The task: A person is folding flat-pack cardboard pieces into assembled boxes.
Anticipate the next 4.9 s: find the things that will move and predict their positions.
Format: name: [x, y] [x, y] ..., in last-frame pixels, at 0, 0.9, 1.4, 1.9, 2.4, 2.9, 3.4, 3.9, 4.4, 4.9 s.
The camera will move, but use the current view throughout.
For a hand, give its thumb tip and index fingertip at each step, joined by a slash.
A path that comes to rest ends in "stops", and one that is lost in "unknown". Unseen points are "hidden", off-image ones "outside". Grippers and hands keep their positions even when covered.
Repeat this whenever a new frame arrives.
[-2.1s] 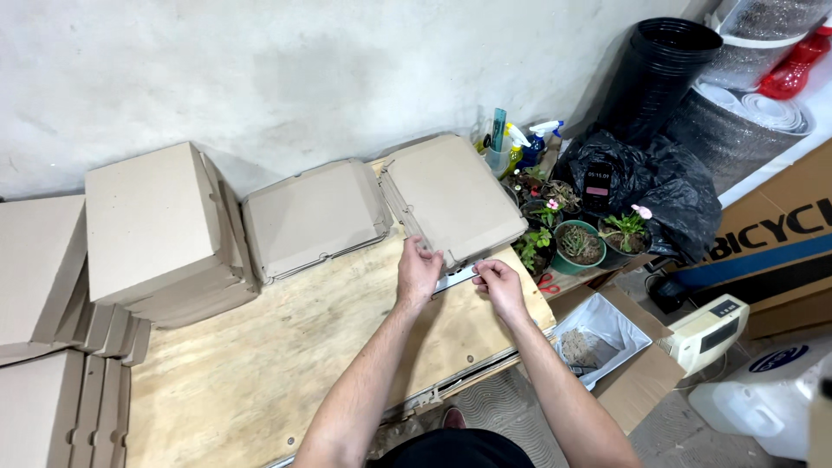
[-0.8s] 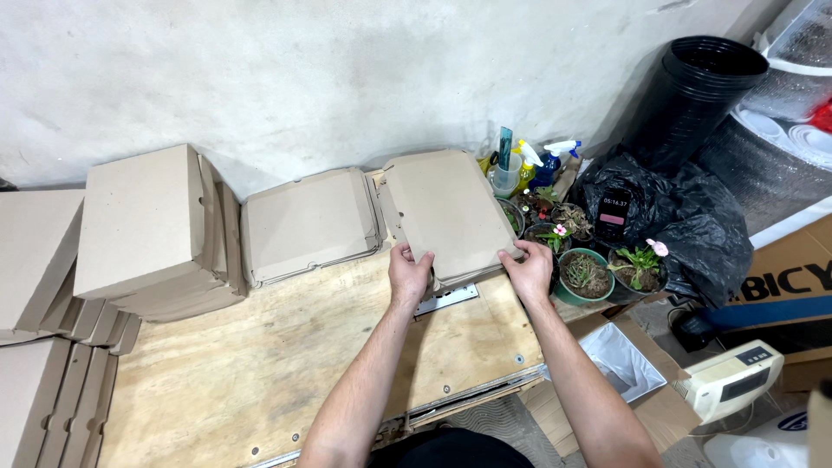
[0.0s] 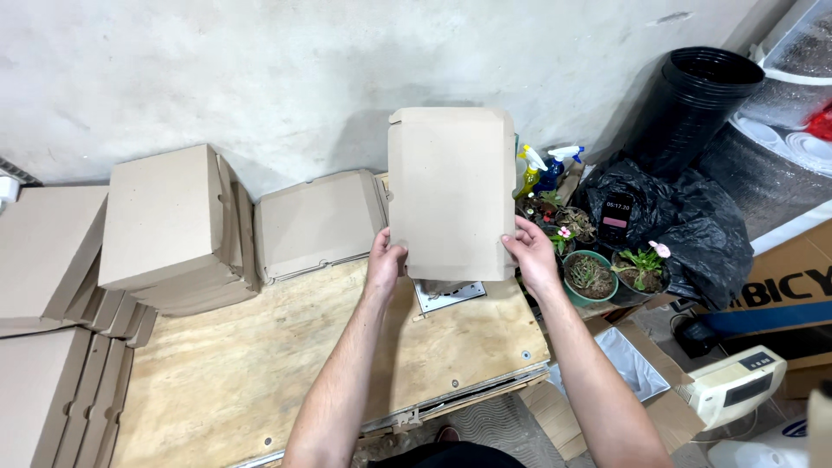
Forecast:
brown cardboard box blank: [451, 194] [311, 306] [323, 369] [335, 390] [339, 388] stops
left hand: [404, 249]/[399, 229] [213, 292]/[247, 282] [261, 374]/[257, 342] [255, 402]/[251, 375] [263, 382]/[255, 365] [264, 376]/[258, 358] [265, 375]/[256, 355] [266, 376]/[259, 354] [266, 380]/[263, 353] [279, 374]/[277, 348]
right hand: [503, 237]/[513, 217] [374, 336]/[368, 328] [355, 375]/[357, 363] [318, 372]/[322, 353] [286, 369]/[293, 340] [288, 369]/[292, 339] stops

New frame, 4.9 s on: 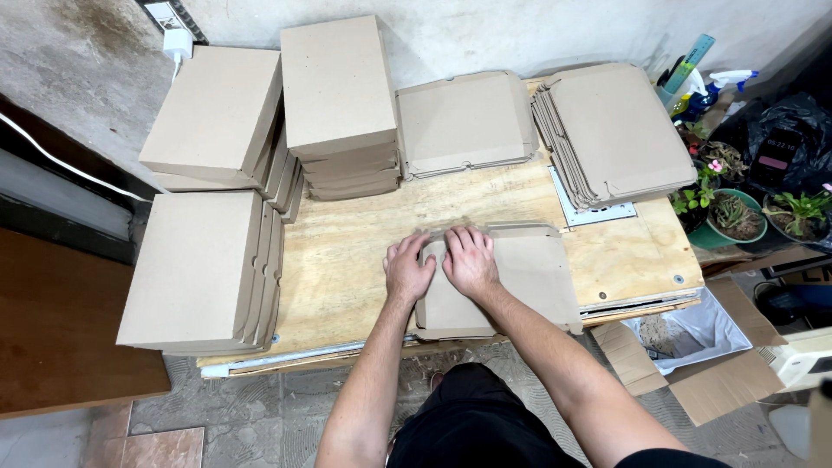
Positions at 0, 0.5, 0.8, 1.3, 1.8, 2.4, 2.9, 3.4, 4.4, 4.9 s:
brown cardboard box blank: [495, 279] [496, 280] [500, 277] [518, 273] [502, 280] [485, 301] [483, 302] [484, 304] [485, 306] [495, 304]
brown cardboard box blank: hidden hidden hidden [434, 273] [444, 303] [558, 270] [558, 270] [558, 270] [558, 270] [447, 272]
left hand: [434, 258]/[429, 235] [416, 251]/[420, 240] [417, 246]/[420, 238] [439, 266]/[431, 248] [437, 270]/[432, 251] [440, 270]/[431, 251] [431, 247]/[426, 232] [428, 242]/[429, 235] [429, 249]/[436, 242] [425, 242]/[430, 241]
right hand: [447, 255]/[447, 232] [450, 254]/[448, 232] [477, 239]/[474, 234] [499, 223]/[492, 222] [522, 228]/[521, 214] [485, 240]/[486, 226] [455, 255]/[455, 228] [456, 253]/[454, 230] [457, 253]/[458, 226] [507, 224]/[506, 223]

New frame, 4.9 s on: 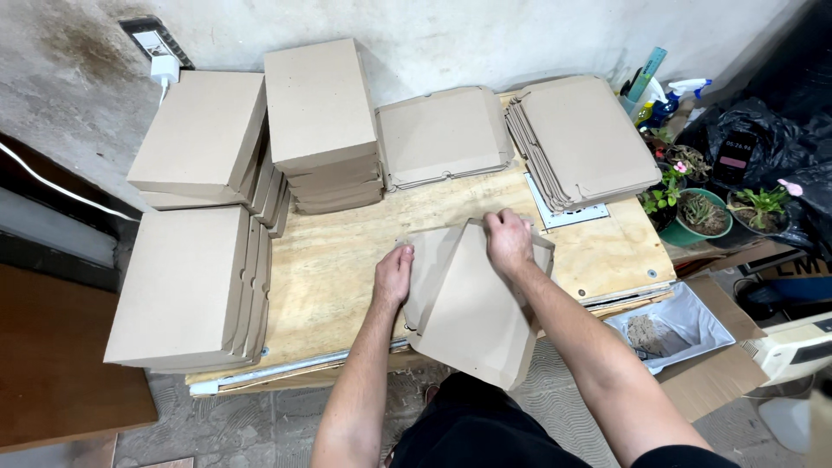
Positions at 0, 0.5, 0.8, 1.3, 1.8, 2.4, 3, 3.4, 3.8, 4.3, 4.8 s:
brown cardboard box blank: [480, 304] [480, 275] [476, 283] [487, 279] [490, 280] [490, 279] [498, 278] [497, 279] [477, 293] [479, 297] [478, 300]
brown cardboard box blank: [429, 270] [421, 315] [413, 309] stops
left hand: [409, 247]/[414, 246] [397, 243]/[411, 247] [415, 263]/[403, 242] [412, 262]/[402, 242] [411, 262]/[407, 244] [421, 259]/[420, 241] [412, 252]/[417, 247] [411, 248]/[417, 248] [422, 261]/[409, 242] [419, 262]/[418, 242] [414, 262]/[412, 254]
right hand: [486, 227]/[486, 226] [536, 224]/[532, 216] [528, 237]/[531, 233] [440, 252]/[437, 245] [436, 251]/[433, 247] [435, 248]/[431, 245] [443, 241]/[442, 239] [476, 212]/[483, 216] [501, 234]/[499, 230] [442, 260]/[431, 239] [440, 262]/[429, 243]

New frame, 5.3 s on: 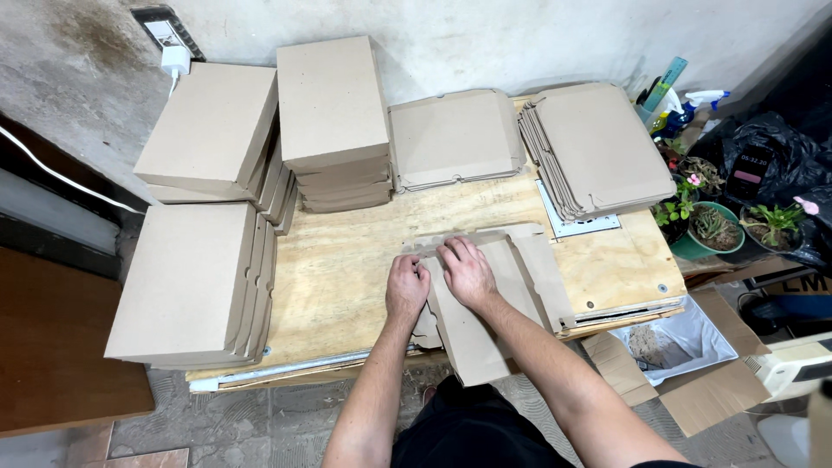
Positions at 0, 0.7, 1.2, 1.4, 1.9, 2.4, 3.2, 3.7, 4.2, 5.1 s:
brown cardboard box blank: [486, 308] [486, 308] [485, 309] [485, 309] [497, 306] [486, 246] [476, 162] [470, 160] stops
brown cardboard box blank: [542, 273] [542, 273] [542, 273] [542, 273] [542, 273] [542, 273] [495, 287] [498, 286] [503, 284] [491, 287]
left hand: [419, 267]/[417, 260] [417, 267]/[416, 259] [426, 264]/[424, 251] [426, 263]/[425, 253] [423, 259]/[423, 253] [407, 254]/[417, 251] [450, 284]/[436, 266] [459, 291]/[426, 262] [460, 293]/[415, 259] [417, 261]/[407, 252]
right hand: [448, 269]/[439, 250] [447, 269]/[438, 248] [446, 269]/[437, 249] [446, 269]/[437, 248] [469, 240]/[468, 238] [559, 220]/[556, 214] [529, 202]/[547, 206] [497, 262]/[496, 236] [453, 279]/[456, 243] [436, 262]/[436, 238]

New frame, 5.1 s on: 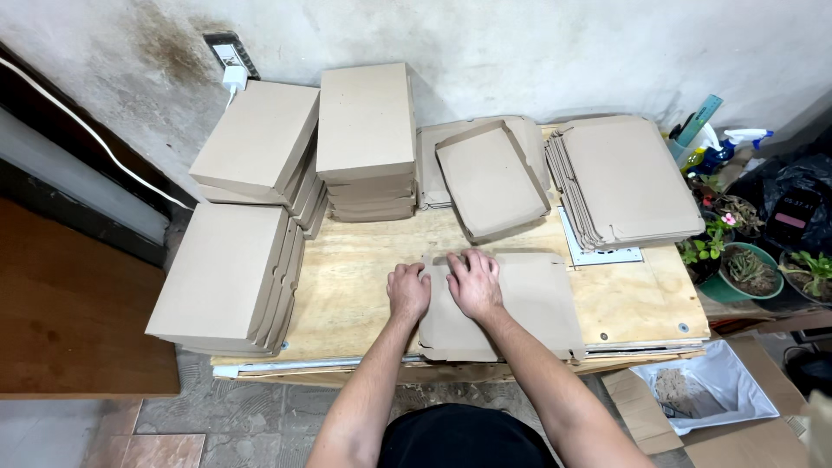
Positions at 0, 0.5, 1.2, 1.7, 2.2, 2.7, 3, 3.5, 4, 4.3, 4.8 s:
brown cardboard box blank: [499, 307] [499, 306] [499, 306] [501, 306] [499, 306] [509, 307] [527, 325] [513, 329] stops
left hand: [430, 275]/[422, 266] [423, 268]/[421, 260] [425, 268]/[426, 257] [433, 267]/[437, 259] [434, 275]/[427, 261] [436, 275]/[437, 269] [429, 268]/[433, 273] [451, 274]/[442, 267] [444, 280]/[445, 269] [443, 279]/[444, 264] [446, 277]/[452, 265]
right hand: [448, 277]/[449, 254] [449, 275]/[443, 264] [449, 275]/[441, 266] [452, 277]/[445, 265] [457, 277]/[457, 272] [507, 273]/[512, 249] [504, 278]/[506, 275] [463, 314]/[462, 310] [465, 288]/[466, 269] [461, 286]/[461, 262] [463, 287]/[462, 272]

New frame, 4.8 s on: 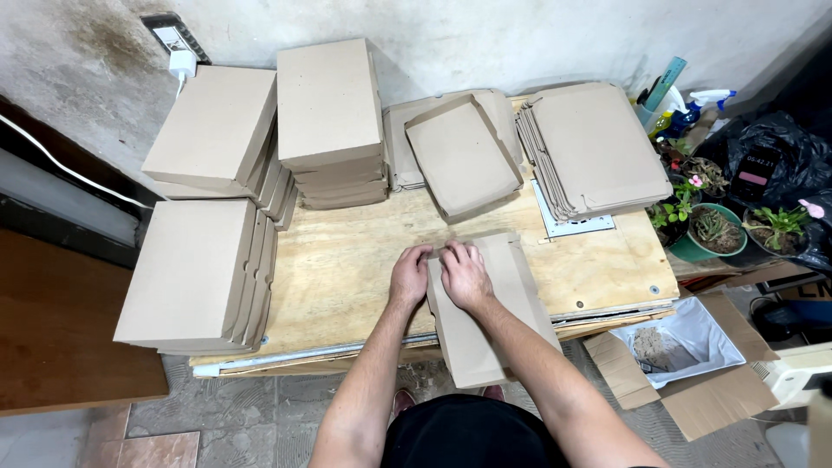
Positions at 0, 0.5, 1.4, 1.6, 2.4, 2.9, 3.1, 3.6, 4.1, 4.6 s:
brown cardboard box blank: [491, 308] [491, 307] [490, 310] [487, 312] [511, 297] [510, 295] [509, 294] [513, 295] [501, 292] [501, 316]
left hand: [425, 259]/[431, 246] [425, 256]/[432, 247] [426, 257]/[429, 246] [429, 258]/[430, 250] [435, 263]/[432, 254] [438, 263]/[435, 253] [435, 263]/[436, 254] [448, 267]/[448, 254] [433, 265]/[438, 251] [450, 267]/[439, 281]
right hand: [443, 267]/[442, 253] [444, 267]/[446, 262] [449, 267]/[445, 258] [477, 261]/[478, 239] [441, 292]/[438, 279] [448, 281]/[451, 262] [448, 279]/[450, 260] [451, 276]/[457, 266] [507, 261]/[511, 251] [535, 256]/[528, 252]

